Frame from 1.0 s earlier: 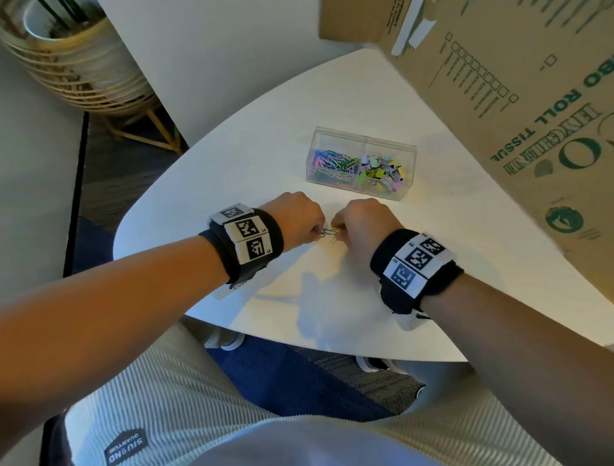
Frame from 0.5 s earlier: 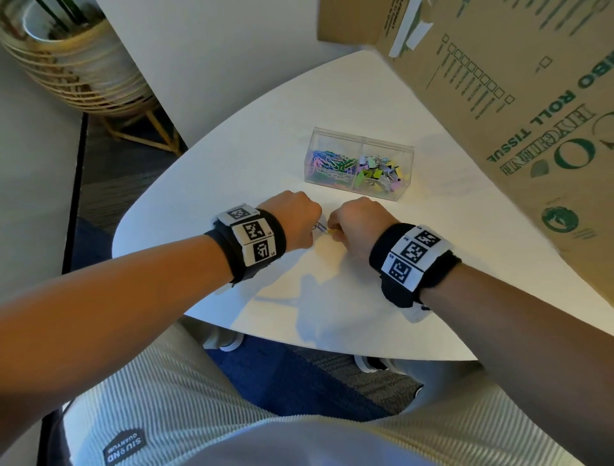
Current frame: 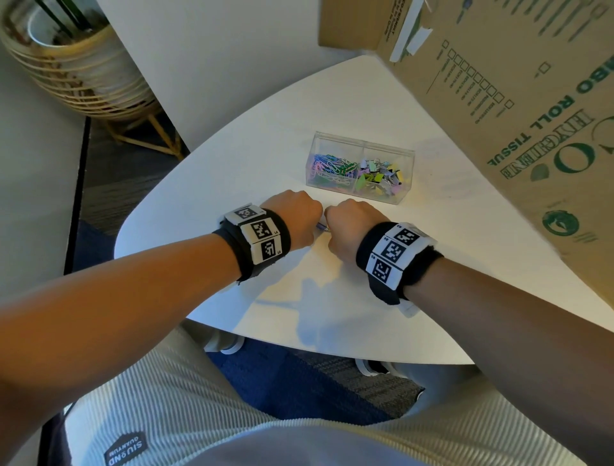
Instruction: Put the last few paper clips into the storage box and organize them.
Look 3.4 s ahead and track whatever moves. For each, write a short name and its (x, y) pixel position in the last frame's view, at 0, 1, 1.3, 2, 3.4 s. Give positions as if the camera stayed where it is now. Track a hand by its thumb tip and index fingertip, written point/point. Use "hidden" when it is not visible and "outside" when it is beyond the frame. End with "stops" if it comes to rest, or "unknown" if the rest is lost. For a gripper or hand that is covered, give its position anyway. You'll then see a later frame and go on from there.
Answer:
left hand: (319, 223)/(307, 220) (331, 148)/(334, 141) (322, 230)/(329, 217) (319, 245)/(312, 234) (313, 121)/(316, 126)
right hand: (338, 229)/(332, 226) (344, 209)/(334, 211) (347, 241)/(341, 235) (343, 240)/(341, 225) (409, 138)/(413, 159)

